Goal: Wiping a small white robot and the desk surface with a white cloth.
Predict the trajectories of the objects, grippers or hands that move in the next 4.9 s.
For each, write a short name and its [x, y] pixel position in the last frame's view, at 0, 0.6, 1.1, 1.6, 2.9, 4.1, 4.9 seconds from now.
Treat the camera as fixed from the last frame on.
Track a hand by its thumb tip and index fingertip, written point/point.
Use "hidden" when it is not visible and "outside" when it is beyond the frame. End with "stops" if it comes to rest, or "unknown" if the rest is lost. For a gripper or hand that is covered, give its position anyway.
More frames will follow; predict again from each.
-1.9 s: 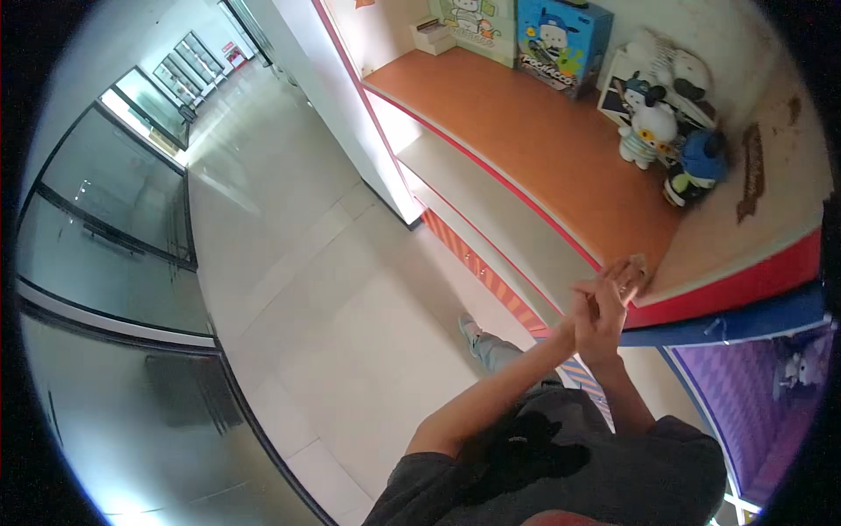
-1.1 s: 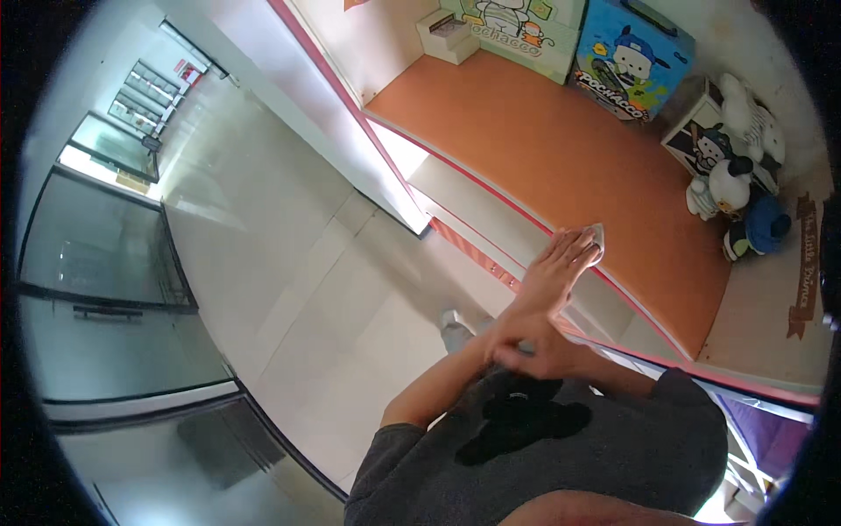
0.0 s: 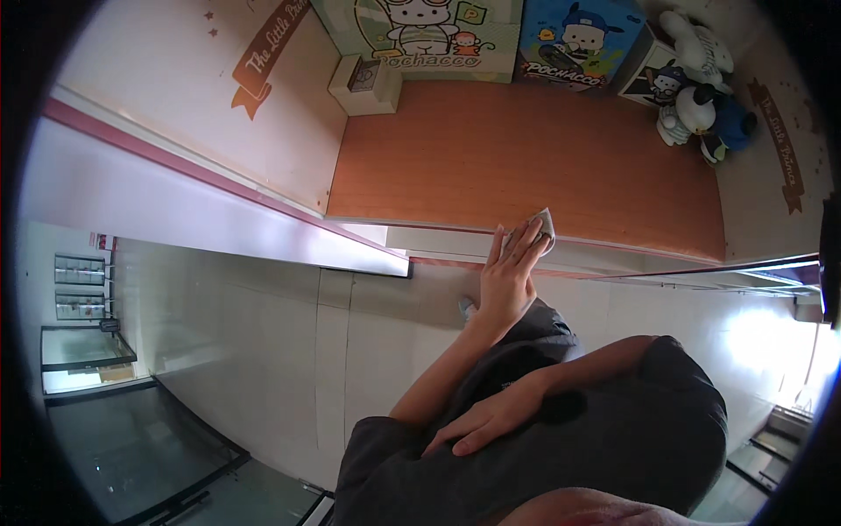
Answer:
white cloth: [540, 230] [555, 207] [569, 125] [587, 132] [581, 140] [586, 129] [587, 140]
left hand: [528, 265]/[548, 238] [536, 241]/[555, 215] [594, 163]/[595, 149] [580, 102]/[583, 100] [577, 134]/[581, 115] [579, 135]/[584, 120] [580, 127]/[583, 125]
right hand: [457, 446]/[430, 450] [490, 412]/[453, 416] [606, 132]/[599, 123] [618, 122]/[616, 118] [600, 155]/[600, 150] [599, 147]/[601, 126] [604, 139]/[598, 136]

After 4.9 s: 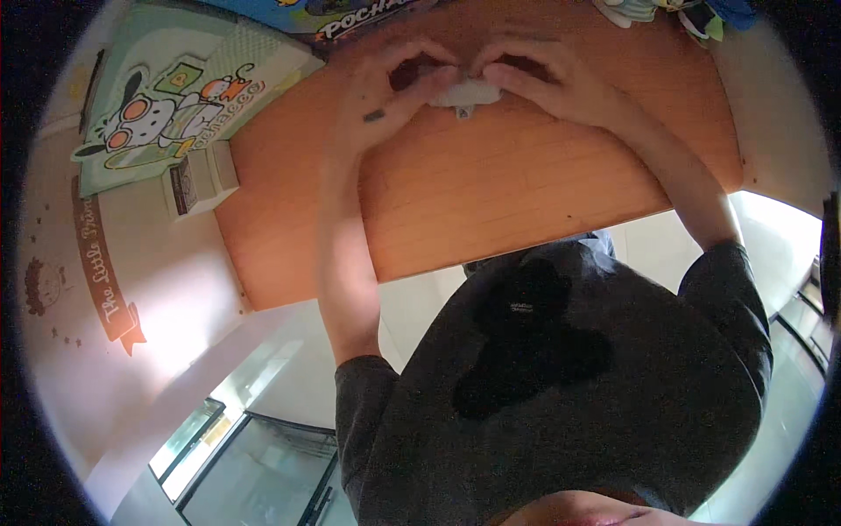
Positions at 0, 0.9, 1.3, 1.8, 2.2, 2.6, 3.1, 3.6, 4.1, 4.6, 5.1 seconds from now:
white cloth: [464, 92] [446, 114] [438, 117] [453, 117] [458, 119] [475, 59] [438, 38] [431, 38] [468, 57] [464, 46] [466, 32]
left hand: [445, 76]/[451, 66] [433, 77]/[437, 56] [438, 82]/[439, 53] [412, 53]/[422, 42] [411, 51]/[422, 43] [434, 61]/[429, 30] [424, 50]/[413, 20] [433, 71]/[412, 49] [463, 76]/[455, 48] [454, 58]/[446, 9] [451, 66]/[435, 43]
right hand: [489, 80]/[478, 77] [493, 120]/[472, 118] [491, 122]/[470, 119] [488, 136]/[440, 104] [492, 134]/[450, 96] [483, 86]/[467, 48] [479, 71]/[464, 31] [501, 42]/[488, 8] [500, 54]/[468, 23] [489, 66]/[464, 24] [485, 36]/[476, 4]

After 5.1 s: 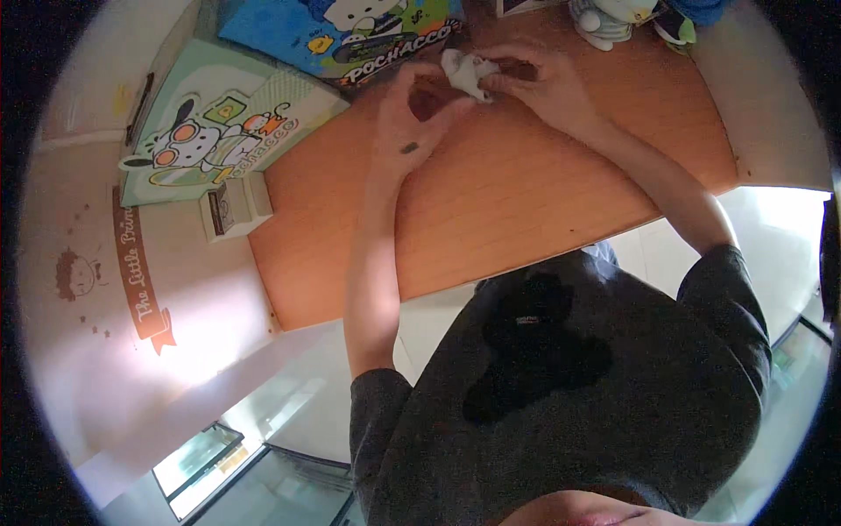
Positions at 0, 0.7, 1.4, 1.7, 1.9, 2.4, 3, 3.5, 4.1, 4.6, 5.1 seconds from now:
white cloth: [468, 74] [454, 89] [460, 111] [458, 117] [462, 121] [510, 55] [528, 52] [495, 109] [476, 140] [473, 142] [502, 79]
left hand: [458, 105]/[443, 85] [453, 99]/[444, 75] [450, 108]/[456, 89] [445, 116]/[450, 100] [455, 121]/[460, 108] [424, 81]/[439, 81] [412, 75]/[427, 74] [412, 81]/[426, 80] [414, 83]/[424, 83] [418, 85]/[426, 83] [423, 85]/[427, 82]
right hand: [483, 76]/[473, 48] [480, 109]/[464, 72] [481, 140]/[449, 82] [481, 139]/[447, 97] [485, 138]/[455, 100] [519, 56]/[501, 40] [531, 83]/[517, 55] [506, 134]/[479, 102] [494, 150]/[466, 130] [491, 150]/[471, 128] [515, 98]/[494, 57]

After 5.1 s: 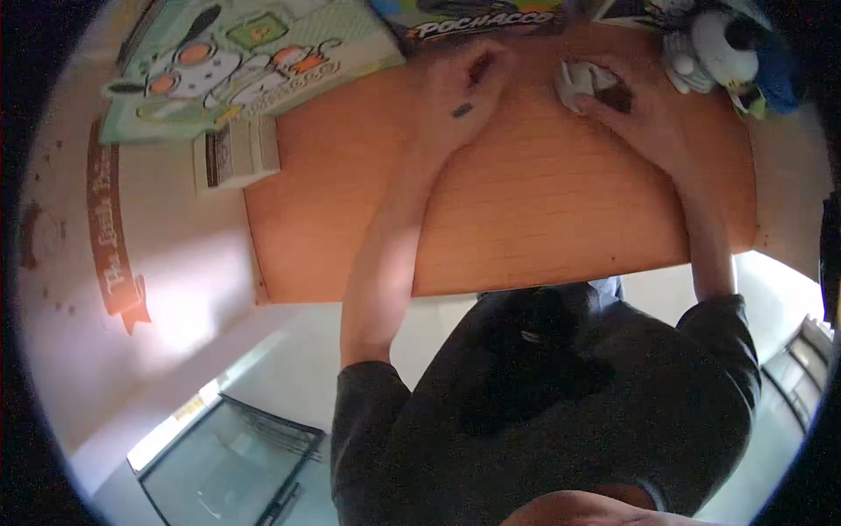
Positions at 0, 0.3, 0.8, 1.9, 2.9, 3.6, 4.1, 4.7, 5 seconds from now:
white cloth: [582, 84] [565, 148] [540, 172] [575, 91] [530, 90] [481, 76] [440, 150] [468, 183] [339, 122]
left hand: [500, 64]/[503, 61] [505, 65]/[508, 65] [506, 59]/[511, 59] [494, 61]/[501, 64] [526, 85]/[534, 58] [465, 92]/[463, 73] [440, 187]/[438, 158] [457, 231]/[468, 206] [351, 145]/[342, 120]
right hand: [589, 108]/[581, 60] [580, 167]/[561, 125] [555, 184]/[530, 144] [581, 110]/[574, 76] [561, 126]/[544, 77] [566, 118]/[551, 86] [564, 129]/[550, 106] [571, 131]/[552, 117] [568, 132]/[548, 121]

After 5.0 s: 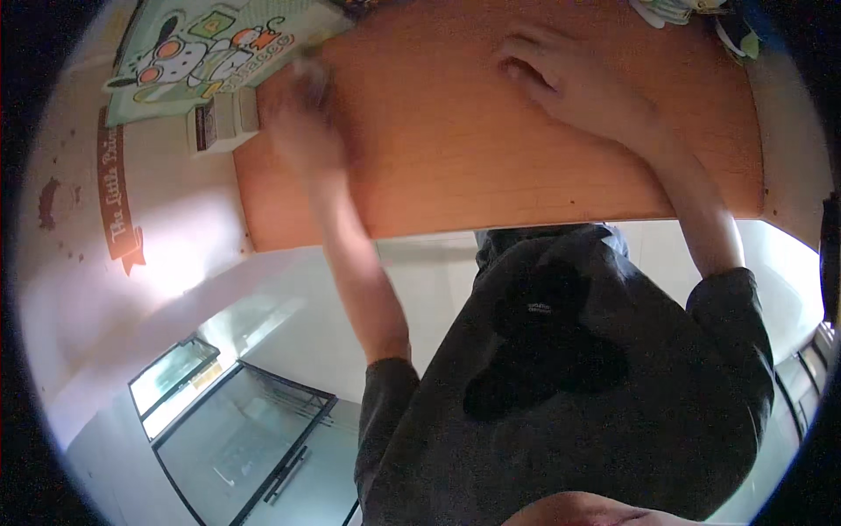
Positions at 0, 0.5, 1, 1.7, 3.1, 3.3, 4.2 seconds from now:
white cloth: [310, 83] [462, 96] [382, 92] [297, 99] [363, 69] [362, 70] outside
small white robot figure with black ears: [668, 11] [668, 11] [668, 11] [668, 11] outside outside outside
left hand: [322, 102]/[313, 81] [461, 147]/[472, 115] [336, 110]/[333, 75] [267, 114]/[272, 97] [340, 109]/[337, 99] [345, 111]/[342, 103] outside
right hand: [522, 69]/[501, 60] [531, 61]/[512, 58] [530, 52]/[514, 61] [512, 77]/[499, 81] unknown

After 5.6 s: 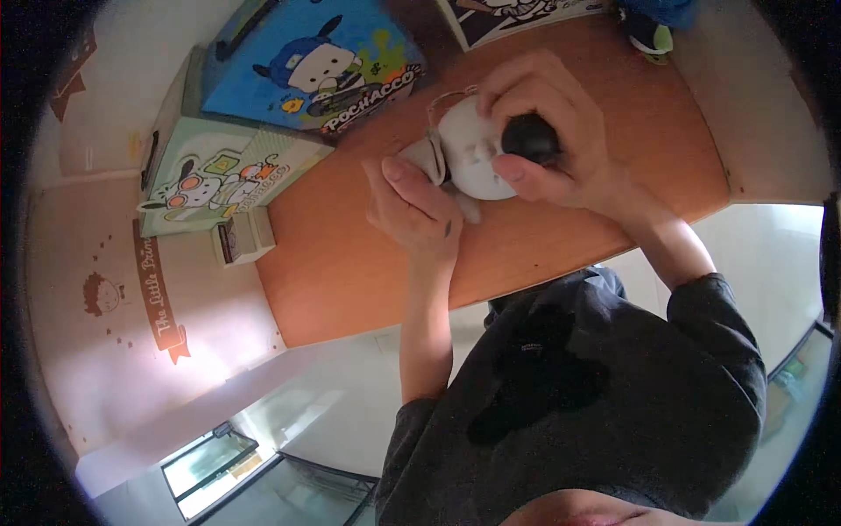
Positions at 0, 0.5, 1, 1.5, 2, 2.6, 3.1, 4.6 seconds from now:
white cloth: [431, 167] [466, 188] [450, 193] [442, 213] [460, 172] [463, 187] [449, 162] [458, 154]
small white robot figure with black ears: [484, 145] [500, 152] [494, 159] [494, 165] [508, 146] [510, 153] [511, 154] [514, 138]
left hand: [401, 164]/[407, 155] [436, 185]/[443, 172] [436, 193]/[437, 173] [423, 216]/[426, 191] [467, 188]/[448, 154] [458, 200]/[441, 174] [460, 211]/[438, 183] [465, 206]/[445, 160]
right hand: [487, 169]/[497, 132] [518, 178]/[527, 140] [507, 195]/[518, 156] [505, 207]/[516, 168] [522, 176]/[528, 141] [523, 189]/[526, 155] [523, 187]/[524, 155] [547, 151]/[541, 123]

